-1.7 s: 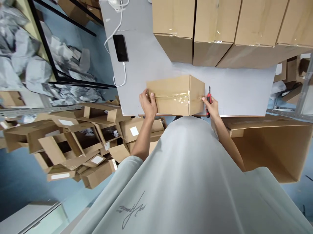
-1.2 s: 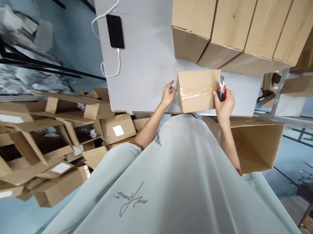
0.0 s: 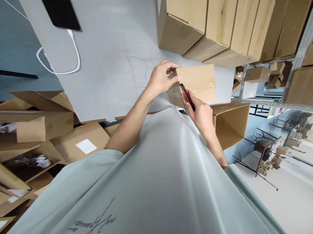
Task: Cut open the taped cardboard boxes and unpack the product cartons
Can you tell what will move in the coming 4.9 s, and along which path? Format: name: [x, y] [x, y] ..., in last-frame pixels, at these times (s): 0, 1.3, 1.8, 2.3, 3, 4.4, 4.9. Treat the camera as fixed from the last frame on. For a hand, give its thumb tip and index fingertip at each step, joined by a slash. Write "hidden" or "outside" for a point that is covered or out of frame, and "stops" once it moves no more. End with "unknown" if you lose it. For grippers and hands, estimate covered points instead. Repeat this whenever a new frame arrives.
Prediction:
small brown cardboard box: [194, 85] [195, 82] [195, 81] [194, 81] [193, 83] [186, 84] [190, 85]
red and black utility knife: [187, 97] [218, 94] [213, 84] [212, 84] [214, 85] [217, 84] [211, 81]
left hand: [181, 79]/[180, 68] [215, 85]/[214, 78] [213, 84]/[210, 77] stops
right hand: [189, 104]/[188, 90] [219, 98]/[218, 88] [215, 90]/[213, 78] [213, 90]/[212, 80] [215, 94]/[214, 82] [213, 84]/[211, 86] [211, 85]/[210, 81]

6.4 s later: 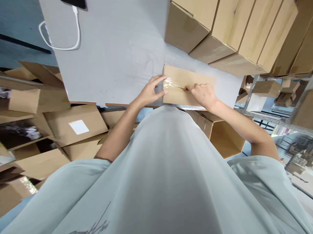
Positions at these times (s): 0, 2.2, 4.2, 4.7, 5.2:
small brown cardboard box: [188, 86] [188, 95] [188, 97] [194, 96] [188, 93]
red and black utility knife: [186, 88] [209, 98] [172, 117] [214, 110] [210, 100]
left hand: [169, 93]/[167, 77] [163, 81]/[165, 77] [172, 87]/[170, 82] [189, 85]/[190, 76] [202, 95]/[206, 95]
right hand: [196, 90]/[189, 88] [208, 101]/[208, 95] [172, 132]/[174, 116] [213, 115]/[218, 105] [213, 105]/[213, 96]

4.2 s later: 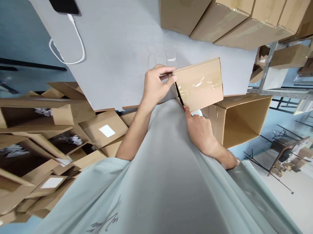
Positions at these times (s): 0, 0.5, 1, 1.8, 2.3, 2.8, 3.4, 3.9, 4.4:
small brown cardboard box: [199, 84] [206, 83] [200, 80] [198, 81] [204, 82] [195, 83] [199, 80] [198, 78] [189, 71]
red and black utility knife: [185, 109] [229, 95] [222, 84] [219, 89] [236, 78] [217, 81] stops
left hand: [180, 78]/[178, 72] [199, 71]/[198, 60] [213, 80]/[217, 80] [215, 80]/[215, 80] [194, 83]/[183, 65] [181, 83]/[171, 77] [182, 80]/[172, 77] [195, 74]/[179, 66] [203, 82]/[199, 74]
right hand: [188, 124]/[186, 107] [228, 100]/[232, 88] [227, 89]/[225, 78] [222, 97]/[221, 85] [236, 83]/[235, 79] [218, 79]/[214, 75] [221, 85]/[216, 76] [214, 70]/[195, 76] [210, 69]/[203, 69]

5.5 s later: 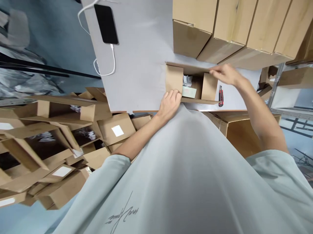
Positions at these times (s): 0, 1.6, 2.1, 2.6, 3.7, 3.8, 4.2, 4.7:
green and pink product carton: [189, 92] [189, 92] [187, 91] [185, 90] [252, 5] outside hidden [208, 1]
left hand: [177, 99]/[181, 99] [184, 95]/[184, 93] [187, 91]/[184, 84] [177, 105]/[184, 77] [224, 69]/[221, 24] [225, 55]/[218, 1] outside outside
right hand: [208, 74]/[209, 77] [202, 100]/[201, 99] unknown

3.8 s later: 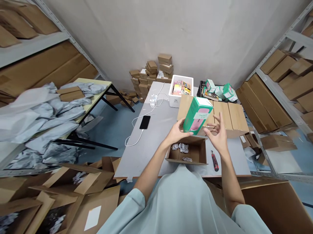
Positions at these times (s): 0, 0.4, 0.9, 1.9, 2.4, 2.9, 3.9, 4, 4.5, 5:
green and pink product carton: [197, 116] [199, 107] [187, 119] [202, 124] [200, 128] [195, 125] [191, 123] [192, 123] [191, 128] [190, 130]
left hand: [194, 134]/[190, 119] [189, 121]/[185, 105] [189, 107]/[185, 103] [190, 136]/[189, 130] [190, 138]/[188, 129] [194, 112]/[193, 110] [192, 112]/[187, 106] [190, 111]/[186, 104] [182, 116]/[186, 112] [187, 120]/[185, 114]
right hand: [203, 129]/[217, 111] [209, 108]/[215, 98] [196, 125]/[193, 127] [213, 120]/[214, 115] [214, 121]/[213, 116] [195, 138]/[194, 130] [190, 140]/[196, 130] [192, 140]/[197, 131] [199, 143]/[192, 141] [196, 141]/[198, 134]

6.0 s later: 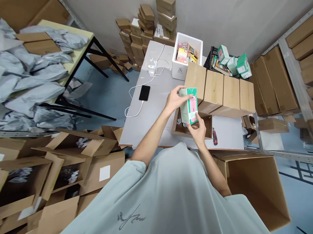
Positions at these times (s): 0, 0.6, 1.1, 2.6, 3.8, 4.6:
small brown cardboard box: [194, 125] [194, 125] [194, 125] [194, 125] [164, 133] [65, 197]
green and pink product carton: [189, 106] [187, 108] [199, 109] [239, 61] hidden hidden
right hand: [187, 123]/[195, 112] [193, 123]/[189, 123] [191, 126]/[204, 119] [234, 69]/[235, 70] [178, 141]/[176, 135] [69, 182]/[84, 169]

